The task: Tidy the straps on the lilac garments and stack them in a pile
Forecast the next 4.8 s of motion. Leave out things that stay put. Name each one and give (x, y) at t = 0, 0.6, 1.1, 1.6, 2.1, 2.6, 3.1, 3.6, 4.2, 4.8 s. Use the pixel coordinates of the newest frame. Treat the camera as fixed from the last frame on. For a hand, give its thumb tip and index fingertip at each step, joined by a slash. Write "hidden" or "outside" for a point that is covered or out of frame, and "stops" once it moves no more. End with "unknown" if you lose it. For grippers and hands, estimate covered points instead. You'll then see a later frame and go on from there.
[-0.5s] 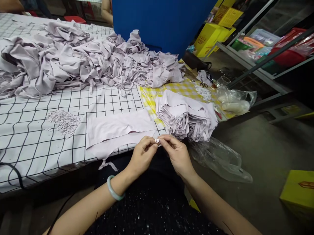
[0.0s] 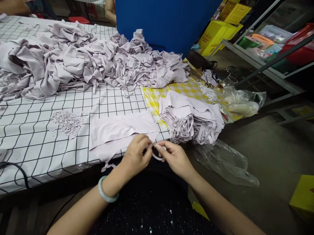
lilac strappy garment: (123, 133) (120, 128) (121, 127) (120, 127) (123, 129) (124, 138) (120, 140) (116, 140) (108, 142) (119, 135)
left hand: (149, 144)/(153, 145) (138, 130)/(139, 131) (138, 129)/(139, 130) (139, 129)/(139, 131) (143, 128)/(145, 118) (102, 132)/(110, 129) (107, 169)/(116, 163) (111, 169)/(117, 164) (96, 164)/(98, 167) (112, 146)/(116, 142)
right hand: (155, 145)/(155, 150) (141, 129)/(141, 132) (143, 127)/(143, 129) (141, 128)/(142, 132) (150, 152)/(150, 161) (128, 172)/(125, 165) (112, 189)/(112, 177) (98, 128)/(101, 129) (96, 166)/(101, 176) (119, 146)/(122, 151)

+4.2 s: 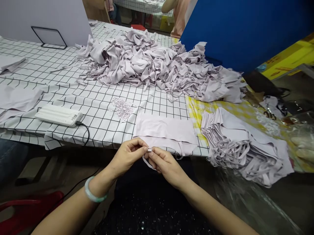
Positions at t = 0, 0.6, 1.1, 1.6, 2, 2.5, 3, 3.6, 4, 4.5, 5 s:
lilac strappy garment: (165, 133) (166, 131) (167, 127) (166, 126) (166, 126) (165, 126) (166, 126) (162, 133) (191, 130) (311, 150) (244, 132)
left hand: (150, 147)/(148, 151) (155, 138)/(160, 136) (155, 129)/(156, 132) (155, 128)/(156, 131) (155, 129)/(156, 131) (156, 129)/(157, 131) (154, 129)/(156, 131) (142, 118)/(143, 115) (161, 118)/(157, 116) (290, 107)/(269, 105) (234, 108)/(235, 102)
right hand: (148, 149)/(147, 160) (165, 140)/(164, 146) (158, 129)/(157, 135) (162, 124)/(162, 133) (161, 125)/(161, 132) (159, 129)/(161, 135) (157, 131)/(157, 135) (187, 124)/(189, 124) (251, 138)/(250, 128) outside (306, 141)/(308, 139)

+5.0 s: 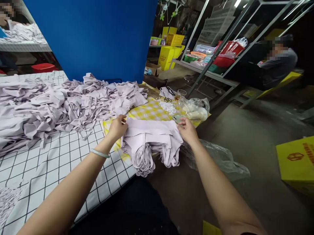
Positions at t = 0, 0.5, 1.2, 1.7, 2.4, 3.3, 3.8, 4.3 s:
lilac strappy garment: hidden hidden hidden hidden hidden hidden (84, 104) (61, 105)
left hand: (131, 124)/(131, 118) (137, 132)/(136, 122) (147, 128)/(147, 123) (147, 128)/(147, 123) (151, 126)/(153, 122) (105, 137)/(105, 127) (60, 152)/(73, 150) (11, 152)/(25, 148)
right hand: (176, 122)/(179, 118) (167, 127)/(166, 121) (140, 155)/(143, 158) (140, 148)/(143, 150) (160, 167)/(163, 158) (109, 144)/(109, 141) (73, 77)/(76, 84) (44, 47)/(55, 69)

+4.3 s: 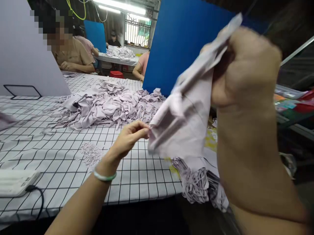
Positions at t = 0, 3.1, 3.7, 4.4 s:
lilac strappy garment: (186, 111) hidden (128, 184) (136, 178)
left hand: (149, 128)/(148, 128) (141, 225)/(132, 226) (95, 180)/(101, 165) (110, 177)/(113, 176)

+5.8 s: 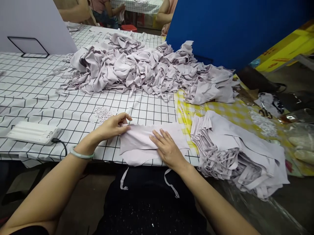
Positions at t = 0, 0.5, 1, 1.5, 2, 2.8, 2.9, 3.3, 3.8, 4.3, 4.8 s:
lilac strappy garment: (151, 143) (152, 144) (151, 144) (154, 140) (156, 136) (158, 142) (157, 141) (157, 140) (153, 137) (152, 132) (152, 131)
left hand: (128, 124)/(131, 121) (128, 127)/(129, 129) (127, 137)/(124, 128) (126, 129)/(127, 117) (153, 147)/(159, 138) (181, 171)/(184, 173) (181, 171)/(183, 174) (178, 153)/(181, 151) (164, 145)/(168, 145) (163, 136)/(166, 139) (163, 135)/(166, 139)
right hand: (159, 146)/(149, 137) (175, 131)/(177, 124) (175, 128)/(177, 127) (180, 123)/(177, 121) (181, 173)/(178, 169) (205, 152)/(196, 150) (202, 139)/(195, 139) (186, 144)/(178, 146) (176, 151)/(174, 158) (168, 143)/(166, 146) (169, 138)/(169, 142)

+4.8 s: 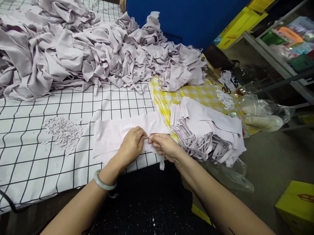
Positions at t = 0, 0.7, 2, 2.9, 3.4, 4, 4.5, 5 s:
lilac strappy garment: (129, 137) (131, 141) (126, 168) (127, 153) (126, 152) (129, 156) (121, 161) (119, 171)
left hand: (143, 136)/(147, 139) (153, 137)/(156, 125) (118, 179)/(123, 177) (118, 178)/(121, 177) (118, 178)/(121, 178) (117, 178)/(121, 177) (117, 178)/(121, 177) (110, 198)/(112, 199)
right hand: (149, 138)/(150, 142) (172, 173)/(169, 167) outside (126, 167)/(122, 166) (129, 174)/(130, 171) (120, 183)/(110, 181) (129, 147)/(130, 148) (108, 196)/(113, 213)

